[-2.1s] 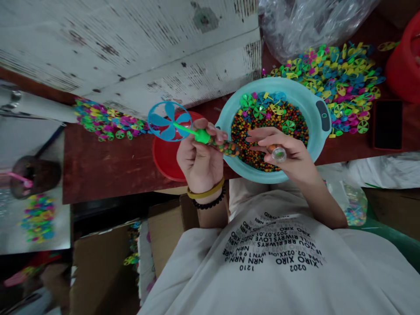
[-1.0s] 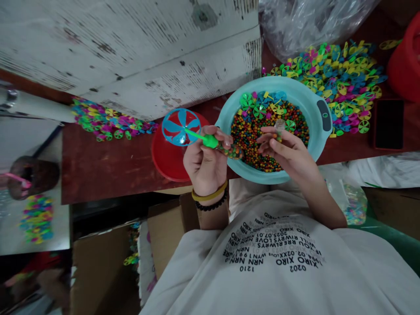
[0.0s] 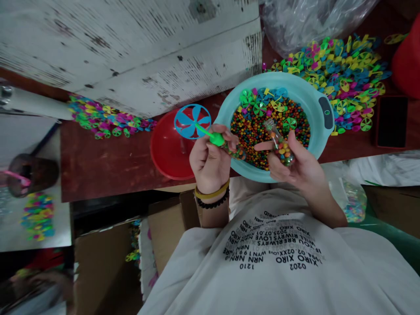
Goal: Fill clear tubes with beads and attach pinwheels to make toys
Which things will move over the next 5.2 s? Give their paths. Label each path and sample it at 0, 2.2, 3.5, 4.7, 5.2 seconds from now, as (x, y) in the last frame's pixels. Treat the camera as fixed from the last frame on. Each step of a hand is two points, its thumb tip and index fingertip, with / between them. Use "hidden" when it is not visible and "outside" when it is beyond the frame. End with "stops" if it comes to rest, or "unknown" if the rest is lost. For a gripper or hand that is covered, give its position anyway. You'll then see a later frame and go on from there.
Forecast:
bead-filled toy with blue pinwheel and green cap: (215, 138) (227, 151) hidden (206, 145) (239, 124)
clear bead tube: (280, 144) (276, 138) (273, 154) (278, 150) (282, 139)
left hand: (211, 146)/(222, 134) (231, 154)/(242, 144) unknown
right hand: (286, 125)/(253, 151) (279, 136)/(263, 140) (278, 146)/(269, 167) (280, 142)/(268, 164) (259, 152)/(272, 146)

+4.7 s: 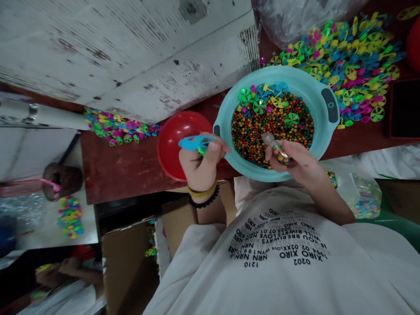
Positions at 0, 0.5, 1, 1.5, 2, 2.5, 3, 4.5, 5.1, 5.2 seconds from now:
bead-filled toy with blue pinwheel and green cap: (203, 150) (234, 126) (236, 128) (231, 141) (220, 155) (153, 244) hidden hidden hidden hidden
clear bead tube: (277, 150) (281, 138) (277, 138) (265, 152) (265, 145) (256, 170) (289, 124) (264, 125) (256, 124) (254, 124)
green pinwheel with pink cap: hidden hidden hidden hidden hidden hidden hidden (247, 101) (228, 102) (229, 100)
left hand: (209, 143)/(224, 153) (226, 121)/(239, 116) (225, 126)/(241, 125) (220, 138)/(231, 136) (213, 156)/(228, 151) (131, 260)/(149, 228) unknown
right hand: (278, 141)/(267, 164) (258, 153)/(271, 145) (261, 150)/(268, 149) (256, 162)/(255, 162) (245, 167)/(259, 154) (260, 194)/(254, 174) (292, 128)/(290, 129) (259, 136)/(257, 131) (247, 130)/(245, 126) (248, 129)/(245, 125)

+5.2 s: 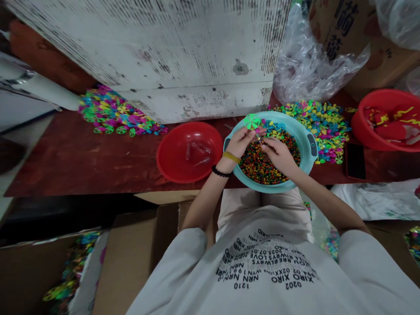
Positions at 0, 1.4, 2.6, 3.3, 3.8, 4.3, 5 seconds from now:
clear bead tube: (263, 144) (266, 150) (252, 193) (196, 206) (201, 227) hidden hidden
green pinwheel with pink cap: (253, 123) (256, 125) hidden (163, 208) (167, 239) hidden hidden
left hand: (257, 132)/(261, 133) (257, 135)/(257, 141) unknown
right hand: (259, 145)/(255, 143) (269, 140)/(267, 145) (253, 195)/(250, 188) (219, 221)/(215, 203) (201, 230)/(206, 223) (219, 190)/(232, 199) (215, 149)/(211, 147)

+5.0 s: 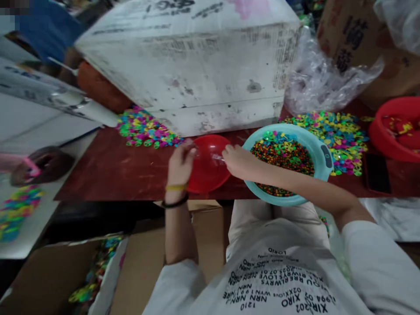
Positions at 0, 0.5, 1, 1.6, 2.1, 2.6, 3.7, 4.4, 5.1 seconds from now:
clear bead tube: (192, 152) hidden hidden (276, 178) hidden hidden hidden hidden hidden
clear bead tube: (219, 158) (297, 165) (296, 167) (275, 160) hidden hidden hidden hidden hidden
right hand: (230, 160)/(226, 159) (299, 172)/(295, 169) (302, 174)/(297, 178) (278, 165)/(276, 164) (281, 168)/(278, 168) (284, 171)/(280, 173) unknown

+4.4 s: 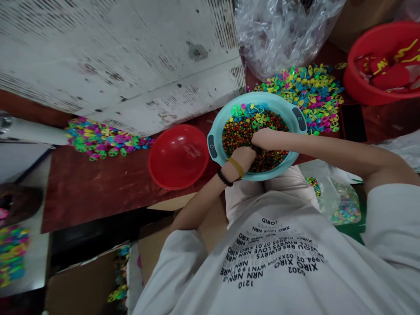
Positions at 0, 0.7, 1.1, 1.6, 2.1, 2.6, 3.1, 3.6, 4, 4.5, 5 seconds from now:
clear bead tube: hidden hidden hidden (258, 158) (261, 151) (264, 145) (250, 134) (260, 145) (259, 144) (258, 145) (254, 151)
clear bead tube: hidden hidden hidden hidden (257, 126) (267, 109) (272, 133) (272, 147) stops
left hand: (250, 156)/(251, 160) (259, 158)/(260, 160) (265, 159)/(272, 157) (257, 159)/(260, 159) (243, 148)/(243, 152) (264, 152)/(270, 148) (255, 139)/(256, 135) (246, 131)/(249, 129) (229, 121)/(233, 122) (253, 137)/(258, 135) (242, 142)/(253, 147)

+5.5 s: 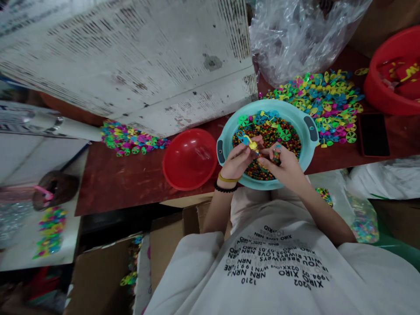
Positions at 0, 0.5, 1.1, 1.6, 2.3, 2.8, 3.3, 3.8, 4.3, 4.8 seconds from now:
clear bead tube: (261, 155) (260, 153) (261, 154) (257, 163) (254, 171) (167, 203) hidden hidden hidden hidden
clear bead tube: (277, 154) (275, 156) (276, 157) (272, 163) (267, 165) (269, 158) (271, 160) (274, 153) (266, 146) (261, 154)
blue pinwheel with yellow cap: (249, 142) (250, 140) (244, 144) (233, 157) (232, 167) (131, 221) hidden hidden hidden hidden
green pinwheel with pink cap: hidden hidden hidden hidden hidden hidden hidden hidden (247, 133) (240, 147)
left hand: (251, 149)/(259, 143) (244, 147)/(251, 143) (249, 152)/(259, 146) (248, 164)/(254, 162) (245, 176)/(252, 175) (135, 217)/(142, 201) (174, 211)/(174, 214) (248, 123)/(249, 120) (254, 138)/(253, 132) (252, 153)/(249, 150)
right hand: (258, 159)/(273, 161) (258, 158)/(272, 161) (259, 160)/(270, 161) (256, 168)/(268, 168) (250, 178)/(255, 177) (253, 166)/(267, 165) (255, 168)/(268, 166) (263, 157)/(271, 151) (264, 151)/(261, 144) (261, 157)/(259, 155)

